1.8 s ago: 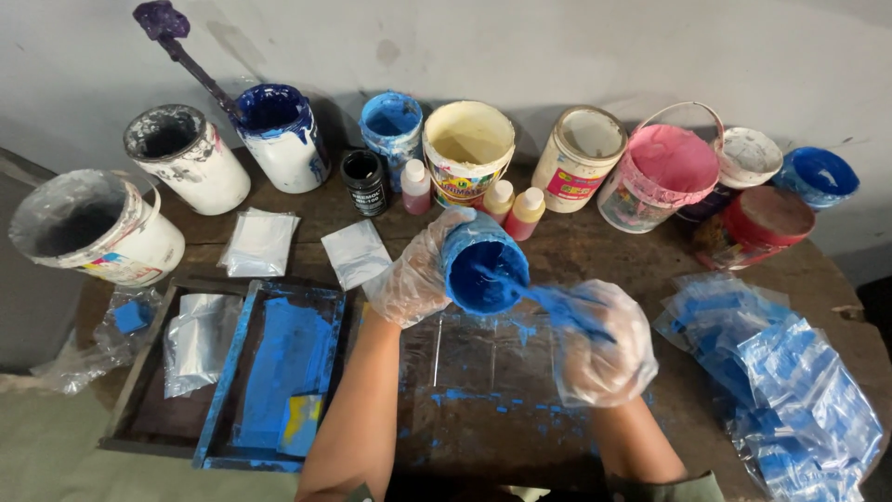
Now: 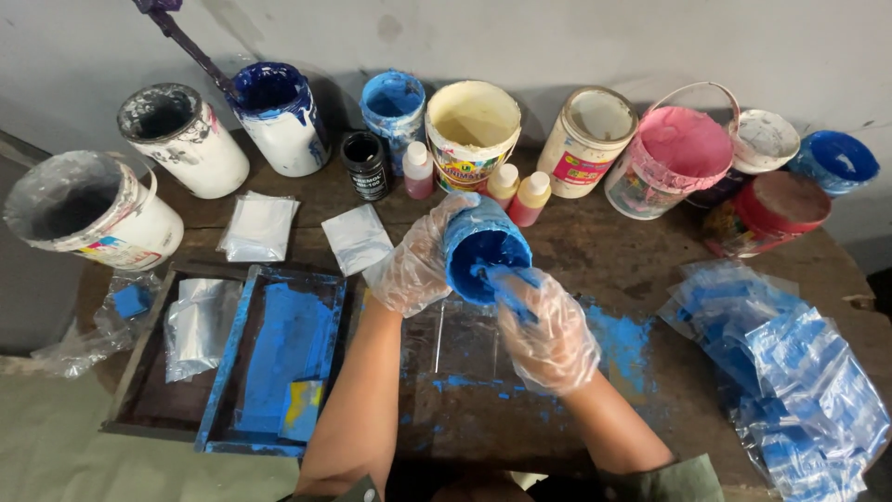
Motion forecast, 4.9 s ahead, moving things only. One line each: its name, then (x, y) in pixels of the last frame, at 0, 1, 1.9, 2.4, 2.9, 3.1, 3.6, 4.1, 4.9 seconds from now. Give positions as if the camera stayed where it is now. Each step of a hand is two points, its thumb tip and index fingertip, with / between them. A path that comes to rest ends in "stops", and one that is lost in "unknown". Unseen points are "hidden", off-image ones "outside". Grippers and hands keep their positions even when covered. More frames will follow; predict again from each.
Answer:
blue paint-covered stirring stick: (506, 291) (533, 289) (509, 284) (517, 290) (518, 269) (535, 285) (518, 287) (529, 289) (509, 293)
left hand: (487, 202)/(479, 212) (492, 249)/(477, 190) (479, 259)/(473, 202) (480, 254)/(470, 199) (484, 253)/(472, 199) (484, 248)/(472, 195) (474, 263)/(471, 205) (449, 217)/(470, 211) (469, 205)/(498, 201)
right hand: (505, 311)/(504, 295) (508, 301)/(495, 278) (516, 308)/(505, 288) (538, 330)/(521, 305) (526, 309)/(518, 293) (566, 345)/(548, 318) (520, 318)/(513, 297) (538, 319)/(542, 281) (507, 321)/(502, 301)

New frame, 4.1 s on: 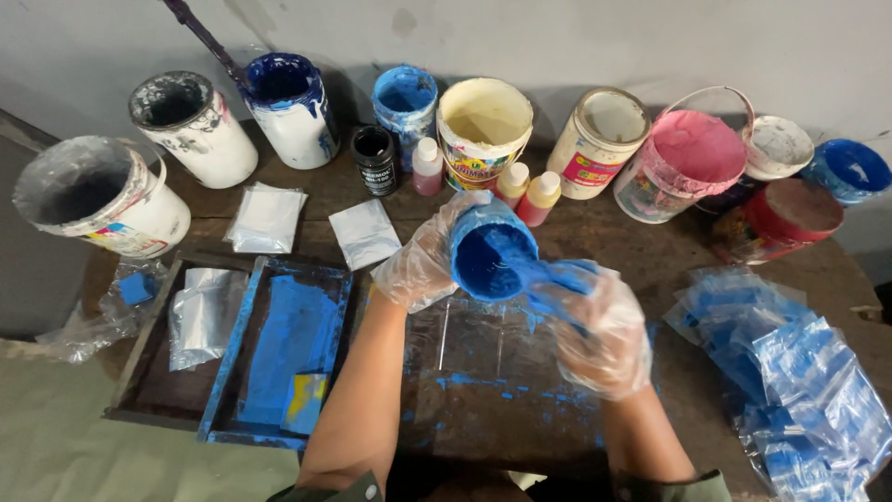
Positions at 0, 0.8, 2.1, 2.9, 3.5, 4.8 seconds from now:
blue paint-covered stirring stick: (539, 286) (520, 289) (561, 291) (529, 295) (520, 303) (569, 304)
left hand: (459, 212)/(481, 206) (483, 200)/(511, 197) (443, 228)/(447, 225) (495, 199)/(490, 201) (500, 206)/(499, 209) (498, 261)/(494, 206)
right hand: (548, 316)/(552, 279) (519, 317)/(514, 297) (633, 330)/(655, 337) (544, 307)/(539, 284) (514, 315)/(512, 294) (579, 339)/(572, 322)

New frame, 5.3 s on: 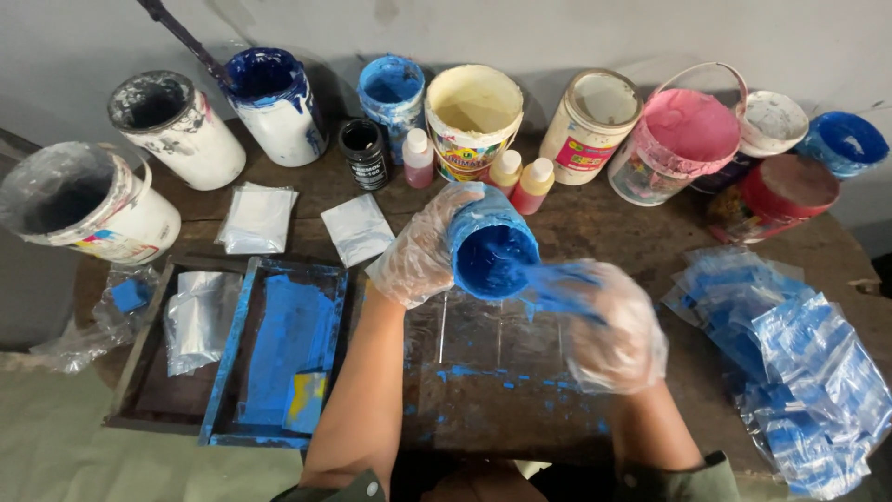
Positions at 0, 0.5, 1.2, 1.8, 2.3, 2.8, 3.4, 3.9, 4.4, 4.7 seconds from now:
blue paint cup: (491, 244) (486, 244) (491, 244) (495, 246) (512, 245) (504, 237) (502, 240) (501, 239) (504, 243) (506, 246)
blue paint-covered stirring stick: (546, 287) (528, 279) (571, 280) (553, 303) (540, 277) (564, 256) (553, 264) (554, 264) (546, 270) (542, 269)
left hand: (485, 265)/(482, 192) (494, 262)/(481, 197) (489, 263)/(474, 190) (495, 253)/(482, 190) (503, 250)/(498, 194) (498, 248)/(490, 192) (495, 249)/(484, 193) (502, 241)/(492, 186) (495, 233)/(497, 198) (494, 237)/(491, 193)
right hand: (602, 288)/(569, 286) (535, 294)/(523, 276) (575, 283)/(577, 267) (605, 314)/(604, 310) (536, 274)/(537, 277) (538, 261)/(544, 252) (531, 269)/(533, 257) (534, 270)/(532, 257) (525, 275)/(521, 261) (522, 279)/(516, 265)

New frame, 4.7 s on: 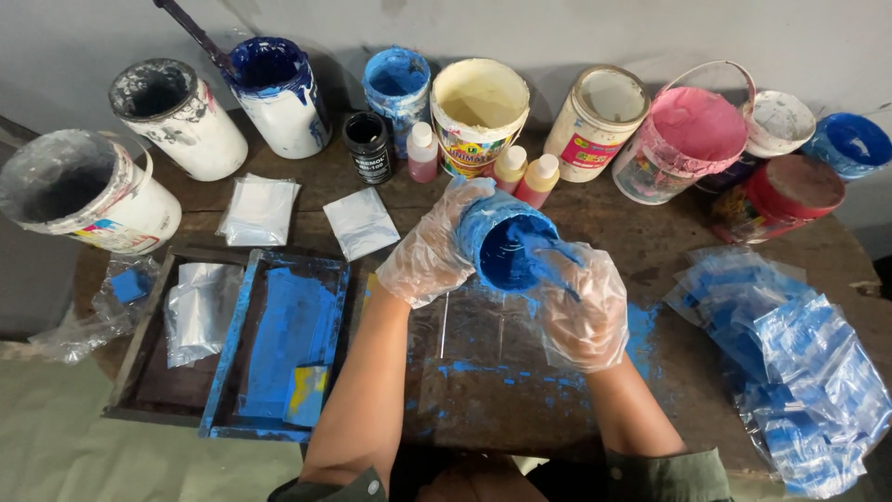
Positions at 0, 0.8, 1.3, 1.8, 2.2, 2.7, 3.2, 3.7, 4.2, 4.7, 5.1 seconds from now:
blue paint-covered stirring stick: (542, 265) (547, 278) (545, 282) (537, 283) (536, 289) (537, 286) (543, 289) (546, 276) (553, 274) (545, 278) (545, 271)
left hand: (494, 233)/(491, 188) (497, 251)/(485, 188) (490, 249)/(481, 190) (490, 248)/(480, 189) (494, 246)/(487, 189) (490, 242)/(483, 188) (501, 242)/(498, 182) (491, 250)/(488, 193) (496, 230)/(499, 186) stops
right hand: (522, 275)/(516, 261) (535, 292)/(523, 279) (522, 296)/(507, 288) (542, 303)/(529, 286) (536, 301)/(524, 284) (528, 290)/(520, 273) (537, 312)/(531, 281) (533, 300)/(528, 275) (533, 294)/(529, 270) (531, 290)/(529, 269) (528, 288)/(528, 269)

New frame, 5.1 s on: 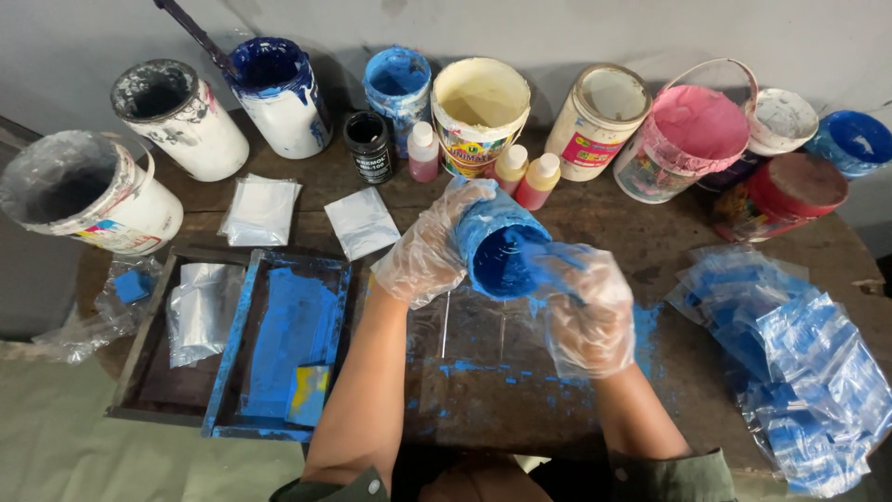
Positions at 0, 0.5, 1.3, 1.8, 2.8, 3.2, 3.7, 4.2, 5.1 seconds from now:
blue paint-covered stirring stick: (544, 271) (540, 283) (521, 292) (567, 270) (545, 282) (536, 278) (561, 263) (522, 266) (534, 285)
left hand: (497, 231)/(495, 183) (497, 233)/(493, 183) (500, 234)/(495, 183) (504, 236)/(499, 183) (499, 240)/(494, 191) (456, 259)/(450, 221) (448, 264)/(442, 226) (430, 262)/(423, 223) (434, 263)/(426, 224)
right hand: (527, 288)/(526, 269) (523, 293)/(519, 275) (516, 295)/(508, 284) (548, 264)/(561, 248) (535, 286)/(526, 268) (535, 284)/(530, 265) (561, 264)/(553, 260) (515, 289)/(512, 272) (520, 308)/(505, 287)

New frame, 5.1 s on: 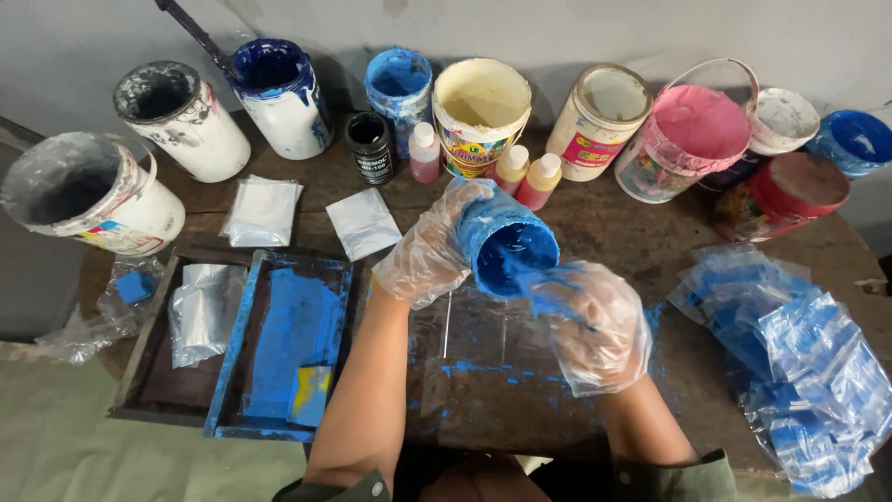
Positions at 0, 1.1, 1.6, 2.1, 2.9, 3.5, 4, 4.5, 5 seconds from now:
blue paint cup: (506, 244) (503, 244) (505, 244) (505, 247) (503, 248) (504, 250) (504, 247) (510, 247) (497, 216)
blue paint-covered stirring stick: (544, 289) (561, 290) (532, 295) (518, 293) (545, 298) (542, 291) (541, 298) (558, 288) (566, 220)
left hand: (441, 266)/(433, 227) (445, 265)/(434, 227) (436, 273)/(424, 233) (441, 270)/(428, 230) (443, 268)/(428, 228) (444, 268)/(428, 227) (444, 267)/(427, 226) (503, 239)/(478, 179) (507, 233)/(478, 177)
right hand: (529, 312)/(514, 291) (575, 301)/(558, 283) (567, 299)/(555, 277) (521, 304)/(512, 289) (541, 324)/(526, 301) (546, 305)/(537, 274) (550, 295)/(547, 255) (566, 275)/(572, 226) (612, 250)/(610, 193)

